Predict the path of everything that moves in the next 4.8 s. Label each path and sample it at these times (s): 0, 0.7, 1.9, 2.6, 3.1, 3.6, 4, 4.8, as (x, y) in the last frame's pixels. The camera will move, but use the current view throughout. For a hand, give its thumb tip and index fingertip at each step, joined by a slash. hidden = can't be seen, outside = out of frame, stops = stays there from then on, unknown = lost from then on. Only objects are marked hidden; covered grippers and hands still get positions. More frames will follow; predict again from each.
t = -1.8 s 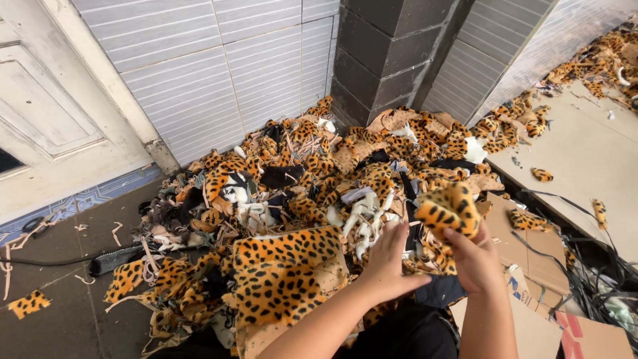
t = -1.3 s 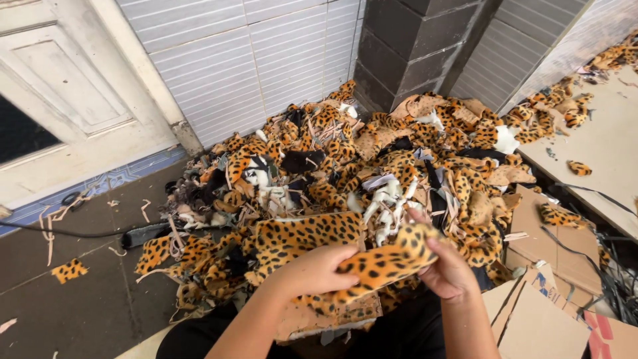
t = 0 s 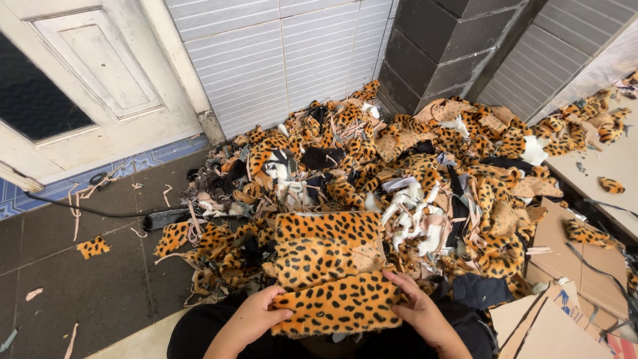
small leopard-print fabric piece: hidden hidden (447, 239) (368, 241) (360, 244) (346, 237) stops
left hand: (293, 310)/(298, 302) (269, 281)/(270, 278) (412, 252)/(407, 236) (355, 243)/(359, 236) (370, 279)/(365, 284) (336, 264)/(327, 238) (307, 267)/(295, 241) (337, 263)/(318, 231)
right hand: (392, 306)/(384, 271) (432, 267)/(429, 255) (458, 232)/(450, 217) (378, 268)/(381, 242) (377, 260)/(369, 252) (370, 256)/(362, 241) (311, 265)/(316, 236) (360, 261)/(360, 239)

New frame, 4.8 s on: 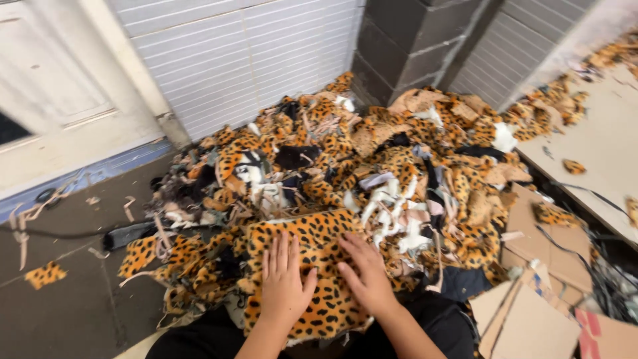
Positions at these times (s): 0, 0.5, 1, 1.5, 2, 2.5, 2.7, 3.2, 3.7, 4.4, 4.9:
plain square cardboard sheet: (533, 327) (536, 345) (536, 332) (447, 267) (314, 274) (301, 275) stops
left hand: (317, 267)/(295, 235) (500, 333)/(506, 326) (493, 323)/(493, 326) (415, 270)/(414, 257) (255, 271)/(247, 258) (343, 293)/(329, 249) (344, 299)/(330, 256) (343, 297)/(330, 254) stops
right hand: (340, 263)/(339, 240) (496, 323)/(514, 316) (511, 328)/(510, 319) (490, 268)/(490, 260) (363, 260)/(363, 252) (378, 257)/(367, 260) (368, 259)/(366, 260) (372, 258)/(378, 245) (357, 244)/(354, 248) (386, 284)/(382, 276) (378, 282)/(379, 280)

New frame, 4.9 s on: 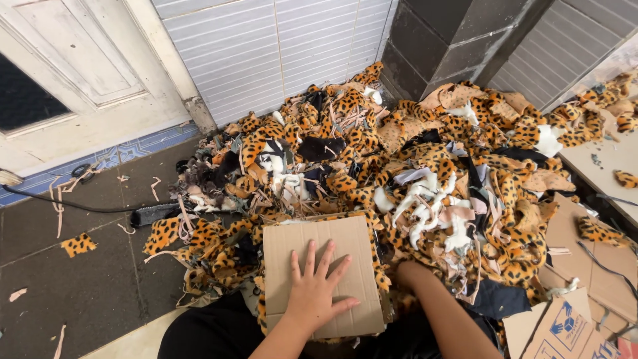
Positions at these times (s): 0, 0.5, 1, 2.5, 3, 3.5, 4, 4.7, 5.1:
dark grey tying strip: hidden hidden hidden (364, 262) (359, 262) (362, 262) (337, 291) (336, 261) (338, 264)
left hand: (360, 301)/(350, 256) (361, 303)/(351, 257) (362, 303)/(353, 257) (303, 268)/(305, 254) (265, 277)/(266, 273) (240, 279)/(236, 285) (266, 258)/(262, 277) (270, 266)/(265, 273) (265, 254)/(276, 266)
right hand: (399, 286)/(400, 283) (405, 275)/(407, 280) (408, 292)/(411, 277) (315, 255)/(316, 252) (292, 272)/(310, 242) (295, 270)/(313, 243) (330, 256)/(313, 262) (280, 259)/(286, 276) (282, 265)/(280, 261)

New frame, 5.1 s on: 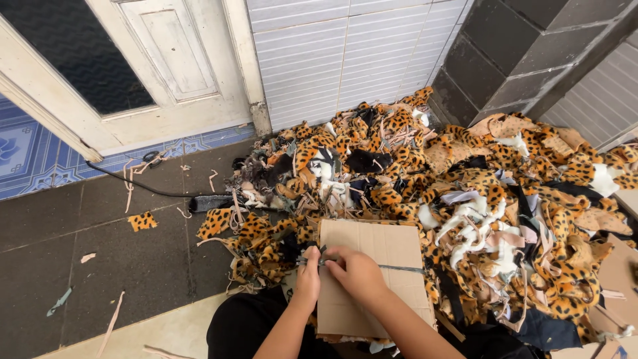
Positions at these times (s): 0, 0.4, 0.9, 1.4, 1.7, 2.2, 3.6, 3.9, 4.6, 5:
dark grey tying strip: (384, 266) (379, 270) (377, 268) (375, 268) (376, 268) (374, 267) (399, 270) (349, 264) (397, 273) (401, 276)
left hand: (315, 248)/(322, 261) (313, 247)/(315, 261) (312, 243)/(317, 251) (315, 254)/(305, 261) (314, 264)/(301, 264) (309, 262)/(312, 260) (317, 274)/(307, 284) (320, 276)/(310, 286) (308, 236)/(313, 253) (309, 241)/(309, 259)
right hand: (332, 259)/(329, 255) (322, 247)/(320, 246) (317, 254)/(315, 254) (311, 262)/(313, 263) (314, 266)/(317, 264) (325, 254)/(317, 259) (322, 248)/(331, 262) (341, 244)/(348, 254) (335, 240)/(340, 254) (334, 246)/(343, 257)

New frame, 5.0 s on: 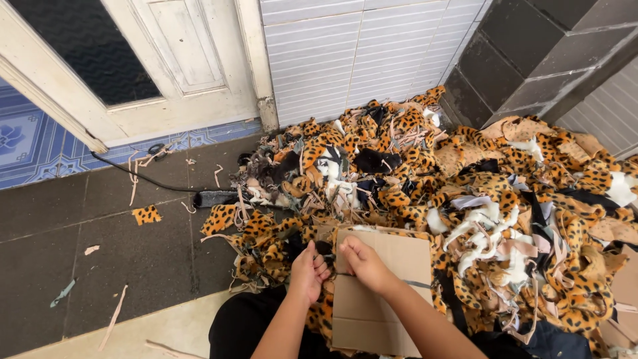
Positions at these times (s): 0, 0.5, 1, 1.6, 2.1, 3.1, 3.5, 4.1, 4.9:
dark grey tying strip: (406, 282) (399, 278) (402, 278) (373, 273) (401, 276) (421, 286) (409, 283) (410, 282) (344, 269)
left hand: (312, 242)/(311, 260) (322, 233)/(332, 244) (344, 274)/(342, 267) (343, 268)/(342, 265) (338, 268)/(339, 265) (345, 269)/(342, 282) (336, 271)/(333, 276) (340, 274)/(341, 274) (337, 266)/(329, 272)
right hand: (339, 249)/(347, 260) (325, 256)/(321, 266) (335, 251)/(334, 268) (386, 244)/(376, 228) (345, 249)/(341, 264) (349, 266)/(337, 261) (346, 276)/(347, 279) (348, 261)/(329, 261) (337, 264)/(326, 262)

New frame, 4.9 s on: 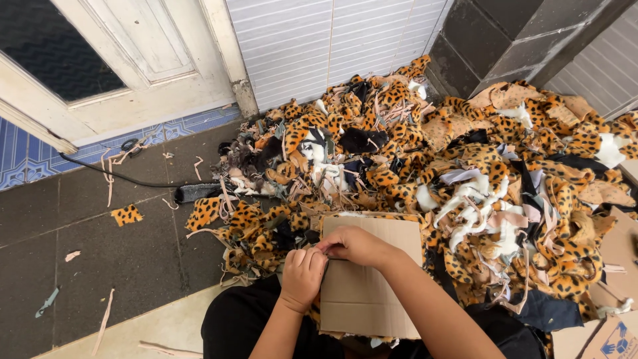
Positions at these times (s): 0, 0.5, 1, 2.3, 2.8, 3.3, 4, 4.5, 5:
stack of leopard-print fabric: (369, 281) (369, 281) (369, 281) (313, 226) (155, 277) (181, 304) (133, 282) stops
plain square cardboard sheet: (372, 277) (372, 277) (372, 277) (294, 238) (69, 307) (106, 322) (113, 282) hidden hidden
dark grey tying strip: (334, 258) (334, 255) (333, 256) (290, 227) (63, 295) (103, 308) (115, 278) hidden hidden
bunch of white and leopard-print scraps: (480, 213) (480, 213) (480, 213) (480, 213) (480, 213) (480, 213) (480, 213) (462, 210) (411, 148)
left hand: (326, 256)/(319, 262) (321, 258)/(315, 264) (314, 265)/(308, 267) (250, 240)/(217, 225) (28, 318)/(18, 310) (68, 323)/(35, 329) (405, 262)/(404, 243) (444, 260)/(410, 263) (383, 187)/(359, 182)
right hand: (327, 253)/(315, 252) (332, 248)/(325, 243) (342, 246)/(336, 243) (336, 201)/(362, 179) (128, 270)/(163, 229) (174, 282)/(195, 248) (459, 233)/(486, 219) (460, 254)/(495, 250) (400, 190)/(418, 190)

